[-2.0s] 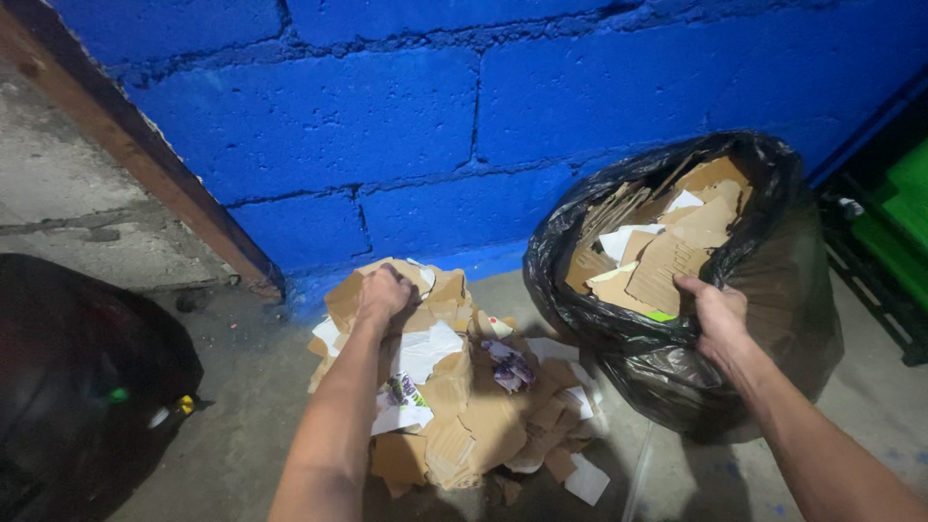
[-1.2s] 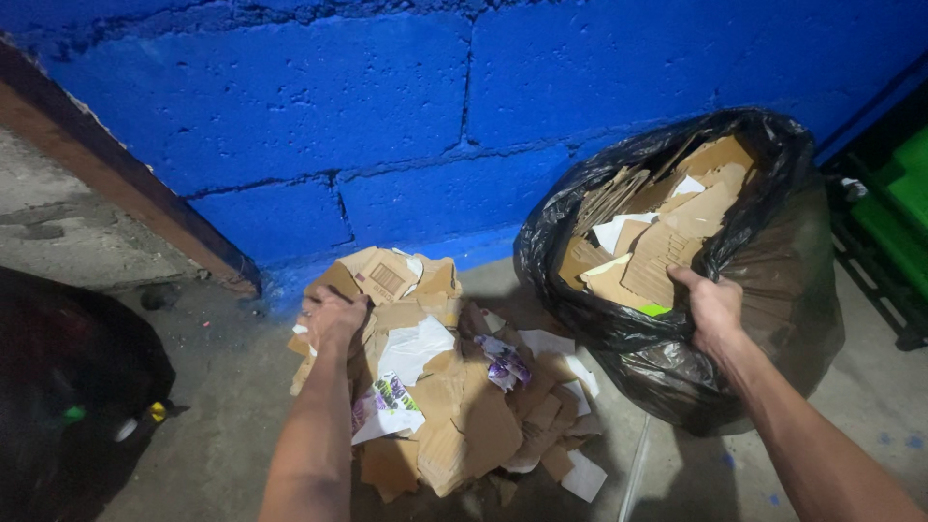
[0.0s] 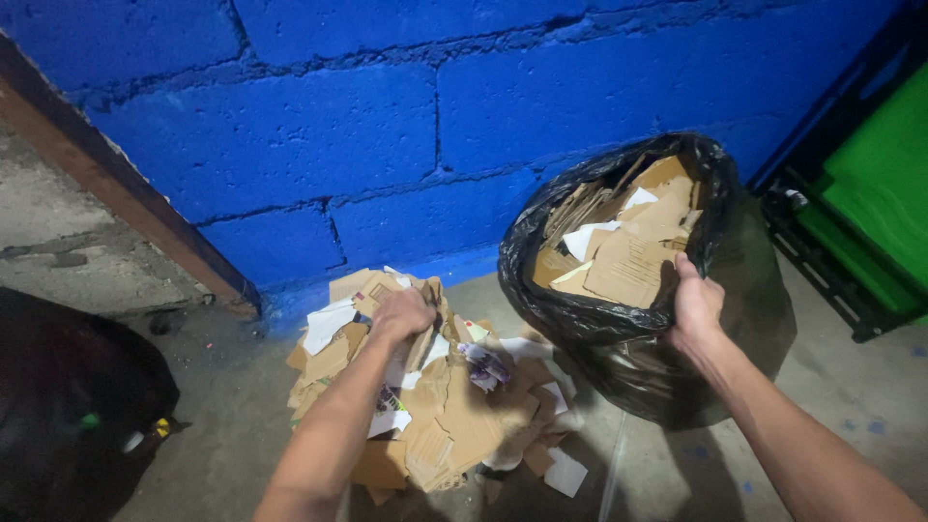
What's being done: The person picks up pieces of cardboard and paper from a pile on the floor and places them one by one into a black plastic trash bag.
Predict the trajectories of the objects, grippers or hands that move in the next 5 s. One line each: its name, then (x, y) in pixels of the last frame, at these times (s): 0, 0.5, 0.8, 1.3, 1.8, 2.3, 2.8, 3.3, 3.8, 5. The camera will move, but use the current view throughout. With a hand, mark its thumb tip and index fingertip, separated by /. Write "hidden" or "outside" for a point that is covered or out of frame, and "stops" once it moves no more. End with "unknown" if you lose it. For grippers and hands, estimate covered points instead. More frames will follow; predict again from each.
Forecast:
stack of brown cardboard pieces: (426, 319) (489, 236) (587, 220) (620, 258) (620, 258) (620, 258) (620, 258) (620, 258) hidden hidden
torn brown cardboard piece: hidden hidden hidden hidden (417, 347) (414, 350) (437, 309) (579, 193) (663, 258) (663, 258)
left hand: (430, 311)/(420, 316) (470, 234)/(461, 228) (564, 224)/(558, 222) (492, 249)/(484, 255) (444, 323)/(433, 315) (433, 355)/(426, 337) (435, 268)/(429, 267) (540, 207)/(538, 199) (550, 247)/(512, 224) (535, 225)/(541, 224)
right hand: (682, 255)/(670, 259) (711, 253)/(701, 257) (732, 257)/(716, 255) (721, 268)/(726, 262) (707, 283)/(711, 272) (697, 269)/(697, 266) (698, 269)/(702, 266) (710, 268)/(711, 267) (718, 276)/(725, 275) (741, 297)/(734, 288)

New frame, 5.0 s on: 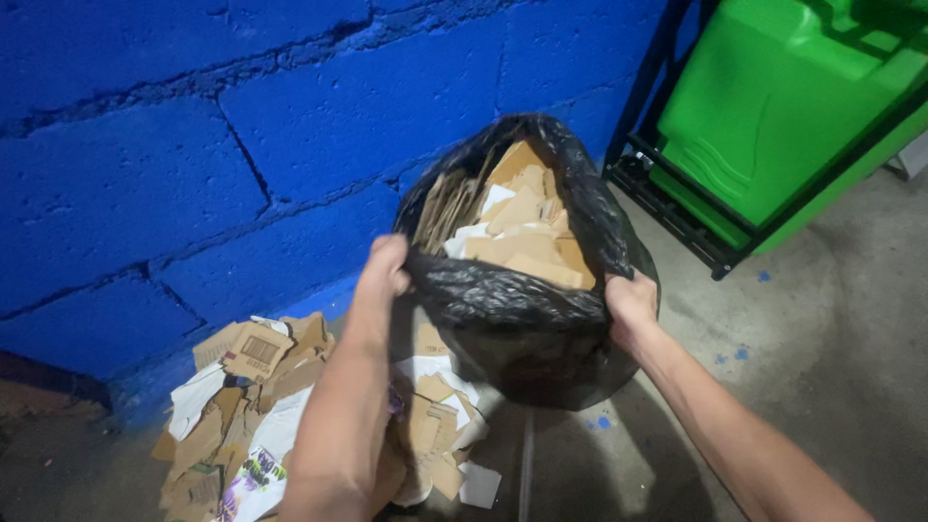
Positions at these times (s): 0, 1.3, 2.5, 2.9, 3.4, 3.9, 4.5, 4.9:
black trash bag of cardboard: (525, 261) (518, 236) (520, 252) (526, 256) (527, 257) (527, 262) (516, 257) (512, 249)
green and white carton strip: hidden hidden (344, 334) (315, 279) (393, 177) (473, 243) stops
left hand: (409, 238)/(417, 235) (455, 424)/(458, 380) (314, 291)/(317, 287) (256, 250)/(254, 245) (324, 184)/(316, 181) (453, 304)/(465, 281) (385, 286)/(381, 271) (391, 306)/(385, 279)
right hand: (608, 272)/(602, 264) (567, 255)/(555, 256) (559, 244)/(568, 244) (578, 232)/(585, 242) (593, 232)/(585, 238) (589, 225)/(576, 236) (512, 250)/(537, 225) (483, 278)/(513, 225)

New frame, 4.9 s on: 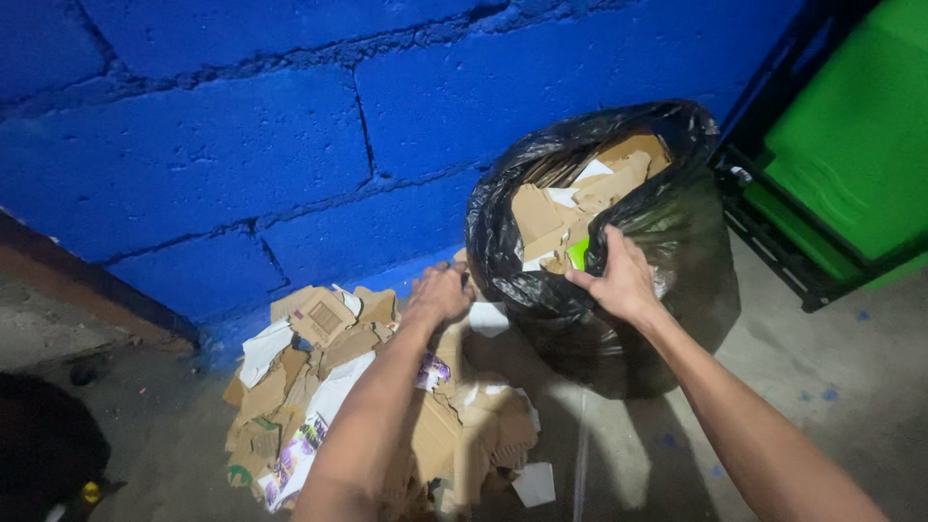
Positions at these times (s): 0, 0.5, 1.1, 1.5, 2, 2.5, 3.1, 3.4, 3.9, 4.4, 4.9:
black trash bag of cardboard: (603, 249) (603, 244) (602, 241) (604, 239) (606, 239) (606, 242) (610, 256) (616, 263) (623, 264) (614, 264) (605, 263)
white paper scrap: (489, 319) (489, 319) (489, 319) (489, 319) (489, 319) (458, 335) (455, 234) (529, 202) (596, 238) stops
left hand: (470, 291)/(466, 264) (463, 302)/(469, 281) (501, 294)/(490, 256) (502, 319)/(481, 271) (486, 341)/(470, 309) (441, 322)/(445, 318) (435, 246)/(433, 243) (512, 221)/(505, 210) (450, 246)/(449, 240) (352, 283)/(351, 283) (322, 320)/(311, 309)
right hand: (570, 275)/(607, 225) (586, 257)/(594, 235) (586, 258)/(592, 238) (586, 257)/(593, 237) (585, 254)/(592, 236) (602, 257)/(614, 243) (642, 264)/(658, 245) (648, 277)/(664, 249) (652, 261)/(646, 262) (603, 274)/(610, 261) (596, 268)/(603, 265)

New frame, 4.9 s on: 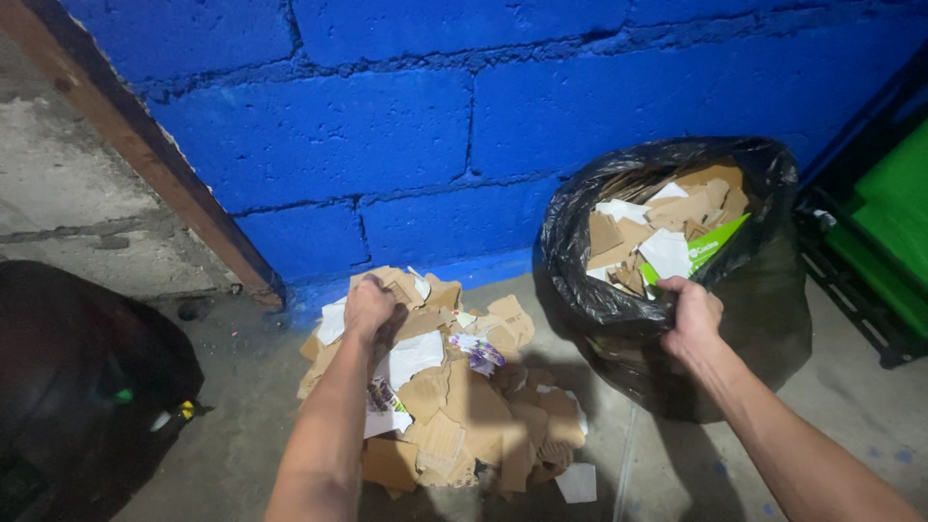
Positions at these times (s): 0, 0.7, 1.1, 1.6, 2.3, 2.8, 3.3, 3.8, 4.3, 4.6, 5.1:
white paper with yellow-brown cardboard: (332, 320) (332, 320) (364, 299) (438, 293) (579, 196) (657, 230) stops
left hand: (390, 294)/(380, 283) (376, 314)/(327, 308) (392, 313)/(355, 307) (441, 301)/(423, 290) (568, 202)/(562, 192) (538, 226)/(531, 223) (421, 273)/(416, 272) (368, 295)/(360, 287) (361, 323)/(355, 325) (348, 360)/(336, 349) (382, 393)/(333, 389)
right hand: (663, 280)/(669, 279) (643, 285)/(645, 284) (637, 286)/(638, 284) (649, 284)/(651, 281) (690, 281)/(695, 277) (700, 282)/(705, 278) (648, 286)/(652, 281) (535, 314)/(536, 313) (480, 377)/(491, 323) (449, 439)/(446, 364) (476, 489)/(424, 429)

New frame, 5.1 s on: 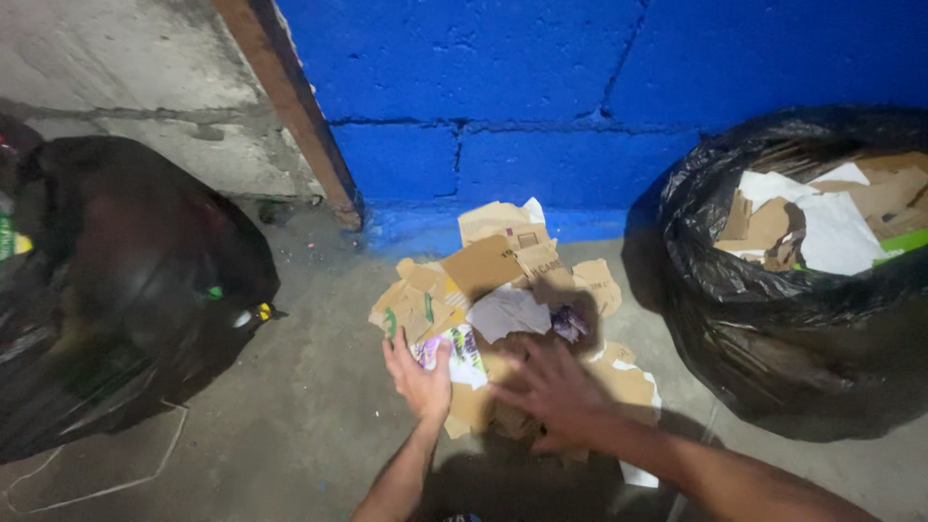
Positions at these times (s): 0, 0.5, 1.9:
pile of cardboard and paper scraps: (502, 334) (518, 311) (522, 323)
left hand: (446, 343)/(396, 328) (485, 294)/(438, 280) (582, 419)/(555, 392)
right hand: (532, 463)/(487, 390) (579, 347)/(526, 324) (608, 438)/(621, 387)

